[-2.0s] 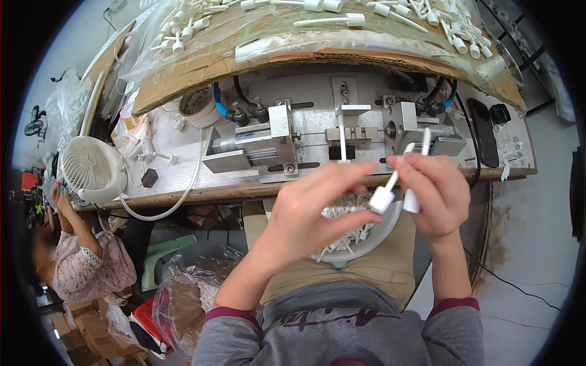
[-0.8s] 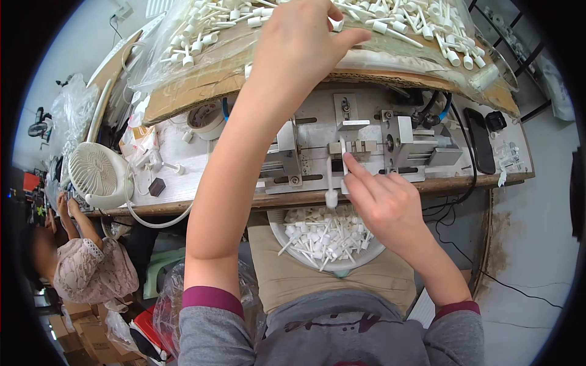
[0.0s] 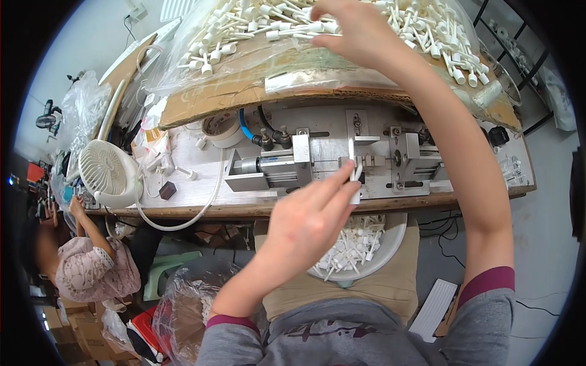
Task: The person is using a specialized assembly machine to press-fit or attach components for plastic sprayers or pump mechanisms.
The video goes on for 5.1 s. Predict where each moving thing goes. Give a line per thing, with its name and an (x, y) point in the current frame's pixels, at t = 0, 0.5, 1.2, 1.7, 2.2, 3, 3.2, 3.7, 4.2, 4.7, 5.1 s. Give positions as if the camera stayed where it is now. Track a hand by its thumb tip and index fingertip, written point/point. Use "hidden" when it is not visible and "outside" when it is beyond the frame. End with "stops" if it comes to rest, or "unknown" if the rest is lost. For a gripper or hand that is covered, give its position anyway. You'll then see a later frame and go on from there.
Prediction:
white plastic pump stem: hidden (342, 44) (368, 166) (356, 153) (359, 176) hidden hidden hidden hidden hidden hidden
white plastic pump stem: hidden hidden (371, 150) (424, 174) (396, 183) (358, 180) (358, 180) hidden hidden hidden hidden
white plastic pump stem: hidden hidden (382, 66) (382, 66) (382, 66) (333, 123) (361, 170) (360, 153) hidden hidden hidden
white plastic pump stem: hidden hidden hidden hidden hidden hidden hidden hidden hidden (361, 167) (360, 155)
white plastic pump stem: hidden hidden hidden hidden hidden hidden hidden hidden (358, 178) (323, 195) (318, 198)
white plastic pump stem: hidden hidden hidden hidden hidden hidden hidden hidden (346, 168) (307, 180) (288, 189)
left hand: (347, 203)/(353, 183) (353, 201)/(354, 186) (369, 194)/(367, 167) (357, 201)/(361, 184) (345, 143)/(340, 118) (340, 148)/(345, 124) (358, 210)/(360, 192) (361, 201)/(361, 186) (347, 157)/(374, 152) (318, 185)/(335, 197) (300, 180)/(318, 177)
right hand: (320, 38)/(319, 17) (352, 50)/(351, 39) (368, 166)/(368, 140) (408, 192)/(424, 170) (394, 206)/(398, 186) (378, 167)/(384, 150) (390, 80)/(395, 57) (384, 63)/(382, 46) (369, 201)/(360, 168) (371, 210)/(371, 197) (367, 207)/(365, 194)

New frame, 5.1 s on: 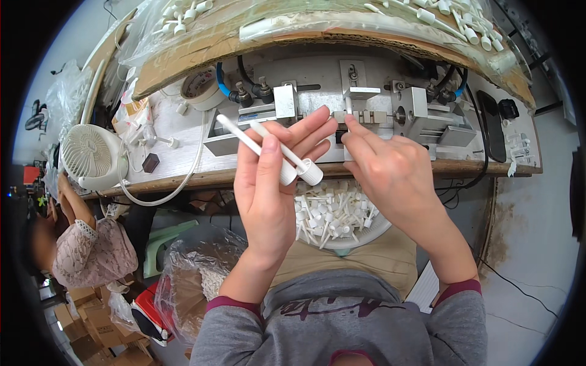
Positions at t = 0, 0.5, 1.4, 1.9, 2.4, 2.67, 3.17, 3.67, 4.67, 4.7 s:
white plastic pump stem: (293, 157) (332, 155) (343, 130) hidden hidden hidden hidden hidden hidden hidden
white plastic pump stem: (256, 148) (307, 153) (301, 134) (342, 110) (342, 139) (357, 187) (405, 199) (391, 207) (353, 159) (347, 152)
small white plastic tip: hidden hidden hidden hidden hidden (521, 149) (440, 165) (410, 184) (356, 116) (348, 109)
left hand: (270, 137)/(292, 132) (325, 154)/(347, 145) (310, 169)/(299, 127) (350, 162)/(348, 144) (344, 166)/(345, 145) (359, 219)/(361, 190) (397, 225)/(417, 201) (370, 250)/(382, 226) (354, 203)/(355, 177) (352, 195)/(349, 168)
right hand: (358, 169)/(355, 154) (358, 200)/(344, 178) (358, 128)/(355, 108) outside (526, 148)/(529, 144) (522, 147)/(522, 144) (442, 161)/(426, 153) (425, 157)/(402, 178) (377, 126)/(374, 106) (384, 93)/(385, 73)

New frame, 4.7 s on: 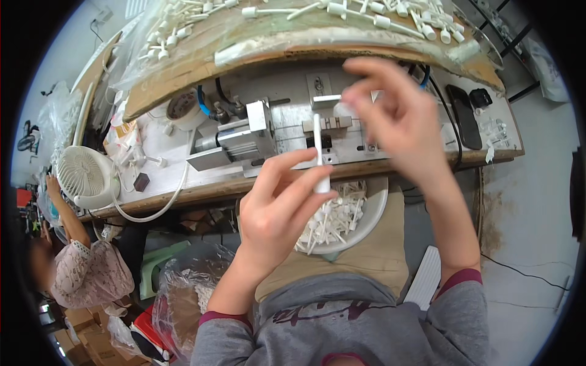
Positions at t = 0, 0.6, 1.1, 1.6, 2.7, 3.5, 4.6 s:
white plastic pump stem: (320, 157) (317, 123) (318, 118) (316, 194) hidden hidden hidden
white plastic pump stem: (322, 7) (317, 6) (336, 37) (317, 120) hidden hidden hidden
white plastic pump stem: hidden hidden hidden outside (291, 163) (316, 128) hidden
left hand: (328, 196)/(322, 171) (329, 172)/(327, 155) (328, 168)/(324, 151) outside (290, 205)/(289, 180) (323, 173)/(322, 153) (320, 170)/(316, 146)
right hand: (347, 100)/(348, 82) (313, 16)/(338, 6) (330, 69)/(337, 48) (332, 169)/(334, 158) outside (325, 15)/(323, 8) (331, 17)/(322, 4)

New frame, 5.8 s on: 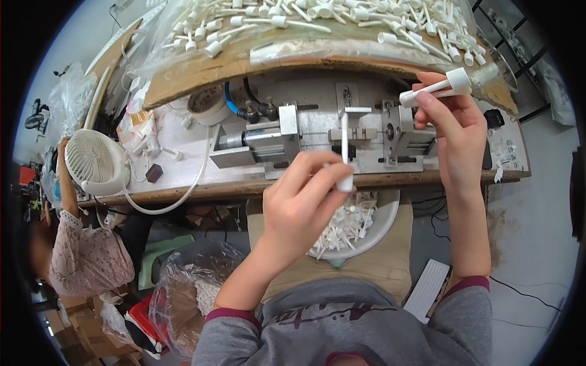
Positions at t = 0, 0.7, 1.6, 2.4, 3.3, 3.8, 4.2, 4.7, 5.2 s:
white plastic pump stem: (345, 156) (341, 136) hidden hidden hidden hidden hidden hidden hidden
white plastic pump stem: (423, 92) (391, 169) (344, 130) hidden hidden hidden hidden hidden hidden
white plastic pump stem: (451, 86) (416, 156) (402, 161) (342, 126) hidden hidden hidden hidden hidden
white plastic pump stem: (396, 40) (396, 40) (396, 40) (389, 34) (343, 126) (347, 150) hidden hidden hidden
white plastic pump stem: hidden hidden hidden hidden (414, 139) (374, 162) (342, 140) (343, 149) hidden
white plastic pump stem: hidden hidden (292, 23) (292, 23) (292, 23) (292, 23) (287, 23) (329, 132) (345, 127)
left hand: (347, 188)/(348, 167) (367, 192)/(365, 160) (359, 188)/(365, 155) (343, 176)/(343, 160) (343, 178)/(346, 160) (311, 77)/(321, 53) (289, 28)/(293, 16) (332, 166)/(333, 137) (344, 178)/(345, 160)
right hand: (421, 94)/(417, 79) (396, 173)/(396, 149) (405, 146)/(400, 146) (406, 40)/(397, 21) (395, 155)/(402, 108) (372, 186)/(378, 167) (349, 174)/(353, 167) (337, 18)/outside (334, 23)/(333, 5)

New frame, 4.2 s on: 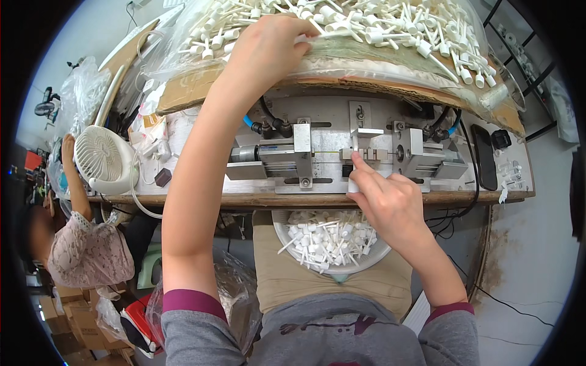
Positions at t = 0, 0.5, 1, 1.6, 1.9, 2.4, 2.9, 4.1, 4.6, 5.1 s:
white plastic pump stem: (307, 38) (343, 152) (358, 146) hidden hidden hidden hidden hidden hidden hidden
white plastic pump stem: hidden hidden (352, 23) (370, 137) (356, 155) (356, 143) hidden hidden hidden hidden
white plastic pump stem: hidden hidden hidden (378, 113) (432, 117) (411, 150) (352, 158) hidden hidden hidden
white plastic pump stem: hidden hidden hidden (354, 39) (354, 39) (354, 39) (347, 43) (355, 149) (342, 239) (360, 237)
left hand: (308, 44)/(313, 32) (344, 185)/(347, 158) (353, 196)/(355, 178) (370, 170)/(366, 129) (354, 202)/(360, 183) (359, 190)/(361, 169) (357, 49)/(352, 33) (352, 194)/(352, 178) (345, 258)/(353, 232) (353, 262)/(361, 233)
right hand: (359, 193)/(363, 186) (356, 37)/(357, 16) (352, 41)/(351, 22) (385, 152)/(379, 130) (414, 130)/(414, 107) (408, 178)/(414, 157) (368, 194)/(364, 184) (357, 29)/(356, 27) (520, 163)/(522, 159) (504, 166)/(500, 163)

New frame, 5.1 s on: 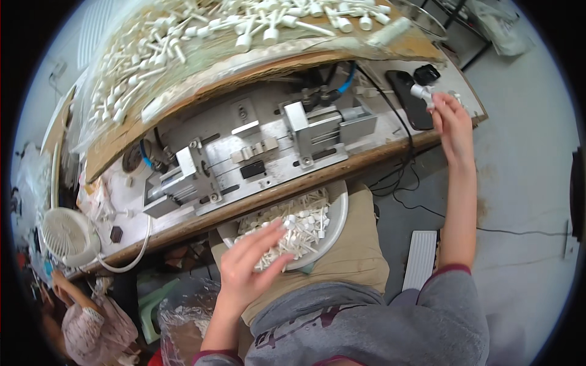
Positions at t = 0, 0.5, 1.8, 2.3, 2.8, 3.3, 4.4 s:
white plastic pump stem: (283, 230) (296, 222) (259, 188) (258, 139) (257, 140) (285, 217) hidden
small white plastic tip: hidden (312, 187) (247, 148) hidden hidden hidden hidden
left hand: (291, 255)/(283, 226) (298, 245)/(298, 223) (266, 222)/(259, 199) (267, 191)/(264, 176) (267, 188)/(264, 173) (302, 243)/(292, 212) (304, 279)/(297, 241)
right hand: (434, 101)/(429, 99) (314, 174)/(304, 158) (240, 113)/(233, 95) (204, 29)/(205, 30) (212, 27)/(212, 25) (234, 11)/(233, 7) outside

